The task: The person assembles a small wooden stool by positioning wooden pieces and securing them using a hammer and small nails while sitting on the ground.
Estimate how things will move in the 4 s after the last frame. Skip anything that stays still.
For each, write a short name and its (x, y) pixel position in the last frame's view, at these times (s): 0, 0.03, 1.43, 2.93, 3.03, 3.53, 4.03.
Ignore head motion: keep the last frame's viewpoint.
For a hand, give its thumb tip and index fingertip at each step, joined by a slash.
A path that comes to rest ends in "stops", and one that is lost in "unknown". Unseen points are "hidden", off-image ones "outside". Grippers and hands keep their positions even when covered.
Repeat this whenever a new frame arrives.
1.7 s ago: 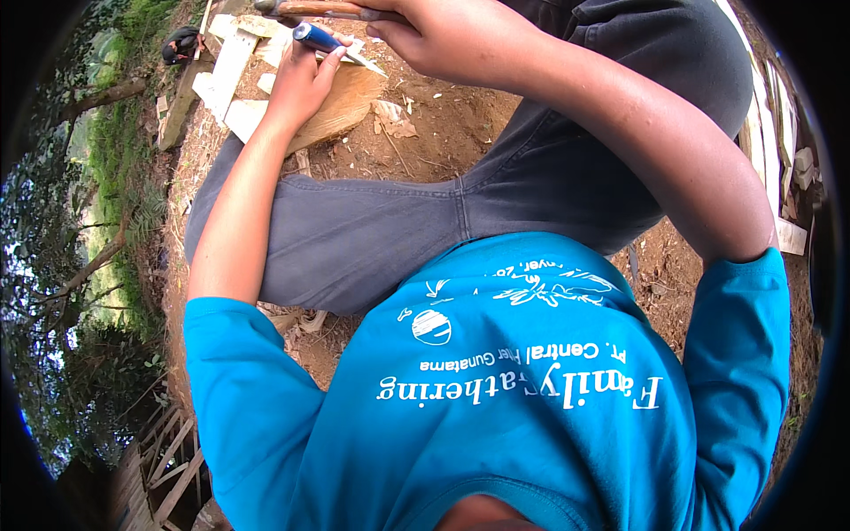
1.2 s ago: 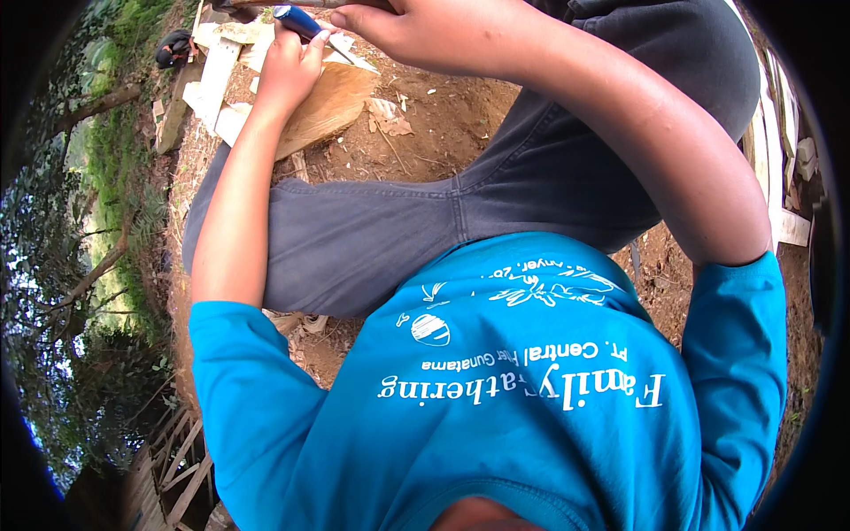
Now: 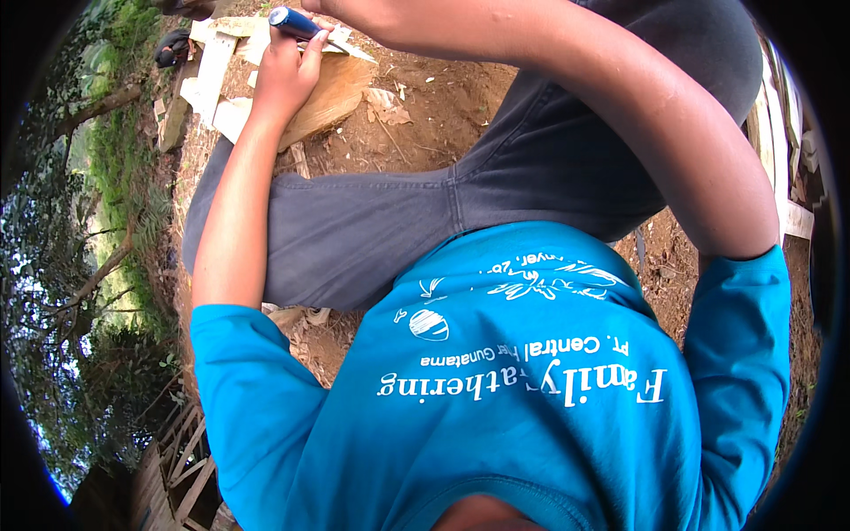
blue-handled chisel: (299, 24) (297, 25) (305, 34) (359, 30) (368, 24) (362, 14) (345, 18)
wooden-handled hammer: (197, 8) (195, 13) hidden (484, 54) (490, 51) (492, 45) (370, 2)
left hand: (326, 38)/(308, 20) (319, 40)/(304, 23) (326, 45)/(317, 35) (377, 25)/(331, 0) (350, 21)/(295, 0) (291, 36)/(276, 33) (298, 43)/(279, 1)
right hand: outside outside (341, 21)/outside (324, 1)/outside outside outside (321, 28)/outside

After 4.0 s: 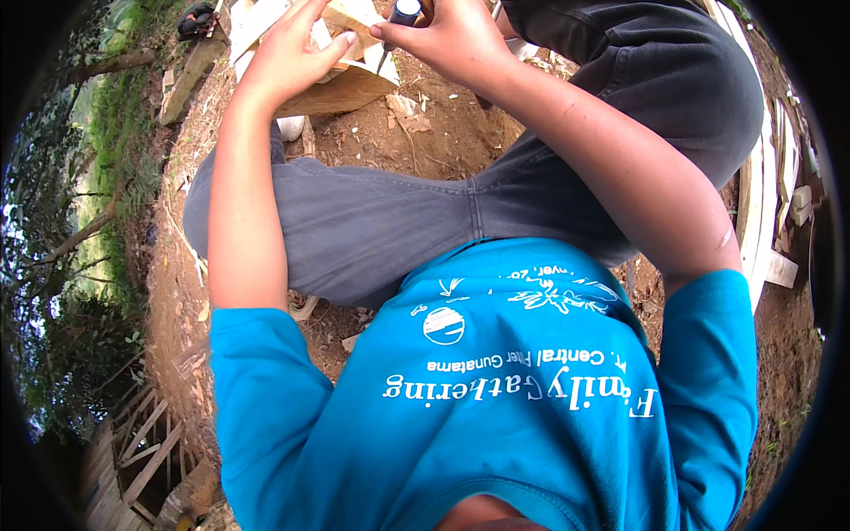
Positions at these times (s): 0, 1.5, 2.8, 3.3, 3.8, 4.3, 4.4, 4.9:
blue-handled chisel: (401, 20) (378, 40) (376, 26) (384, 31) hidden hidden hidden hidden
wooden-handled hammer: (428, 11) (433, 32) outside outside (450, 44) (438, 46) (450, 42) (481, 54)
small wooden stool: (316, 53) (313, 87) stops
left hand: (344, 34)/outside (375, 51)/(383, 37) (373, 46)/(372, 26) (376, 47)/(379, 26) (375, 47)/(374, 29) (372, 46)/(362, 33) (374, 40)/(362, 27) (372, 47)/(365, 26)
right hand: (378, 24)/outside (449, 79)/(442, 49) (440, 47)/(425, 11) (465, 37)/outside (448, 78)/(438, 46) (429, 71)/(423, 46) (438, 61)/(429, 40) (443, 65)/(434, 38)

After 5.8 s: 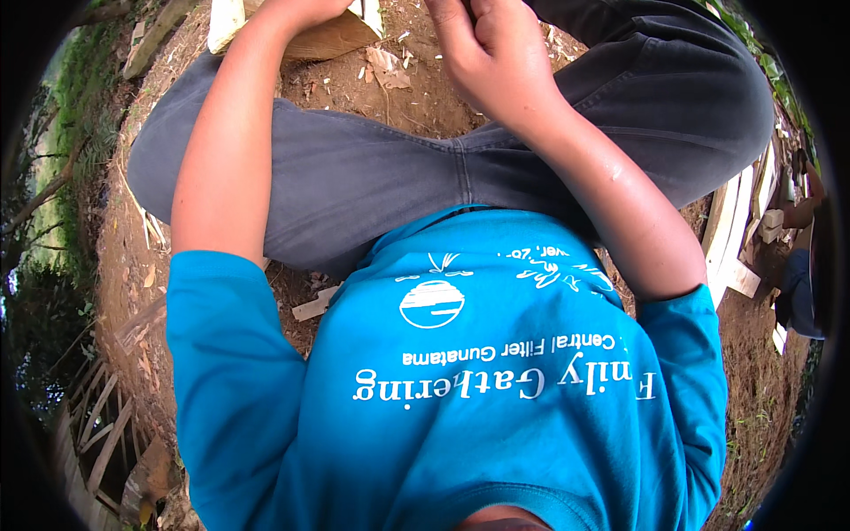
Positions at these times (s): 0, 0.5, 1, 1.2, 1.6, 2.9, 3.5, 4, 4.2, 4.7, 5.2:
wooden-handled hammer: (470, 11) (451, 5) (500, 8) hidden hidden hidden hidden hidden hidden (469, 25) hidden
right hand: outside outside outside outside outside outside outside outside outside (451, 19)/outside outside

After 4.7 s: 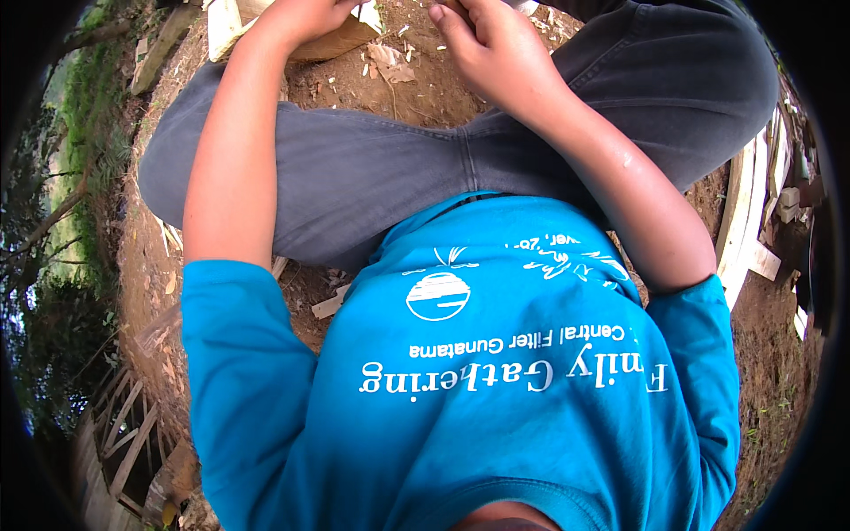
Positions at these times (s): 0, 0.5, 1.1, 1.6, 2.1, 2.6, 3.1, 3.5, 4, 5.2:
wooden-handled hammer: (458, 9) hidden hidden hidden (464, 8) outside outside outside (474, 5) outside
left hand: outside outside outside outside outside outside outside outside outside (430, 21)/outside
right hand: (439, 6)/outside outside outside outside outside outside outside outside outside outside

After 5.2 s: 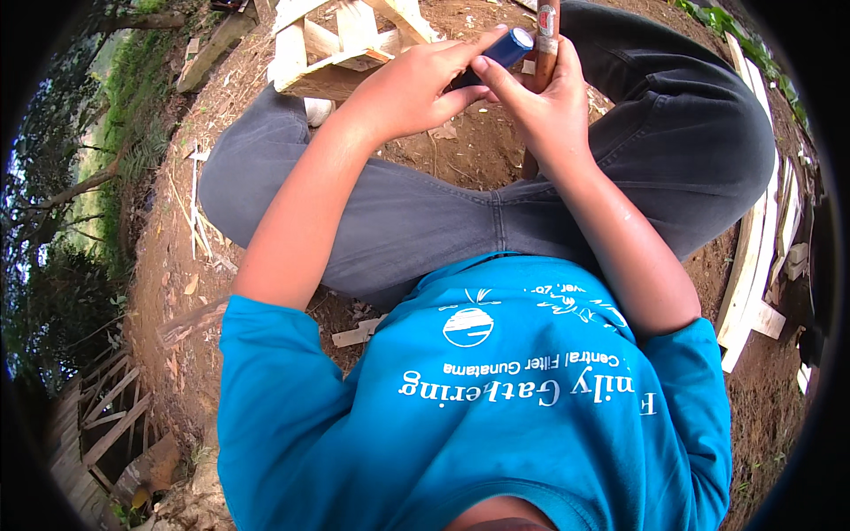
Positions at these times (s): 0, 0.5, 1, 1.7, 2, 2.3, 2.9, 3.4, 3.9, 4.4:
blue-handled chisel: (493, 57) (477, 19) (471, 5) (460, 31) (464, 23) (461, 19) (466, 10) (474, 4) (477, 3) (470, 9)
wooden-handled hammer: (546, 37) (562, 2) (574, 9) (545, 45) (530, 57) (515, 59) (516, 64) outside outside outside
left hand: (480, 97)/(503, 33) (332, 81)/(326, 52) (376, 58)/(352, 56) (374, 81)/(344, 71) (422, 29)/(402, 0) (474, 29)/outside (464, 19)/outside (466, 22)/(461, 15) (465, 26)/(466, 19) (464, 31)/(465, 14)
right hand: (479, 62)/(514, 45) outside outside outside outside outside outside outside outside outside

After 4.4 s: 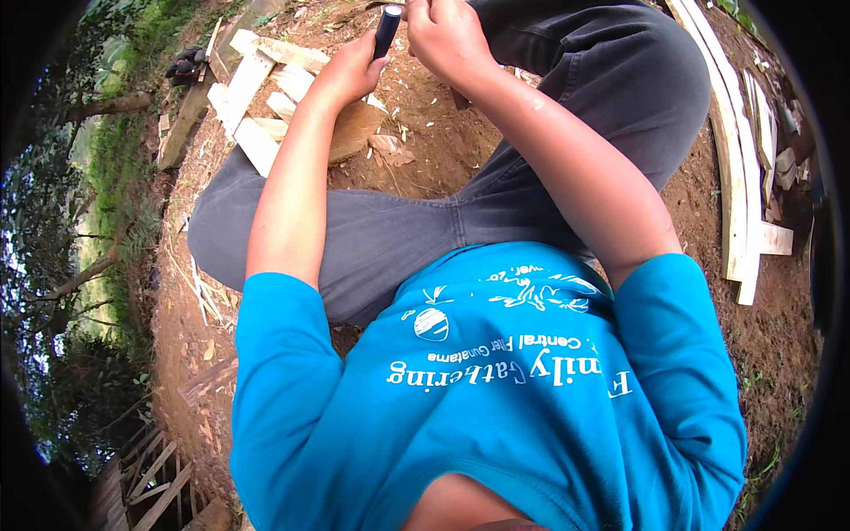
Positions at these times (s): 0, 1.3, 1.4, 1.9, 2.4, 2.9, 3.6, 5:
blue-handled chisel: (385, 35) (368, 55) (368, 51) (365, 58) (366, 47) (383, 42) (380, 45) (345, 69)
wooden-handled hammer: (420, 5) (416, 36) (423, 27) (414, 19) (403, 32) outside outside (362, 49)
left hand: (386, 57)/(382, 41) (374, 78)/(371, 64) (374, 76)/(371, 62) (375, 80)/(373, 68) (374, 68)/(366, 58) (385, 65)/(377, 52) (380, 66)/(371, 53) (357, 87)/(360, 74)
right hand: outside (420, 63)/(431, 60) (416, 51)/(426, 48) (411, 51)/(415, 42) (415, 68)/(423, 67) (429, 37)/(423, 35) (429, 34)/(434, 32) (379, 81)/(394, 79)

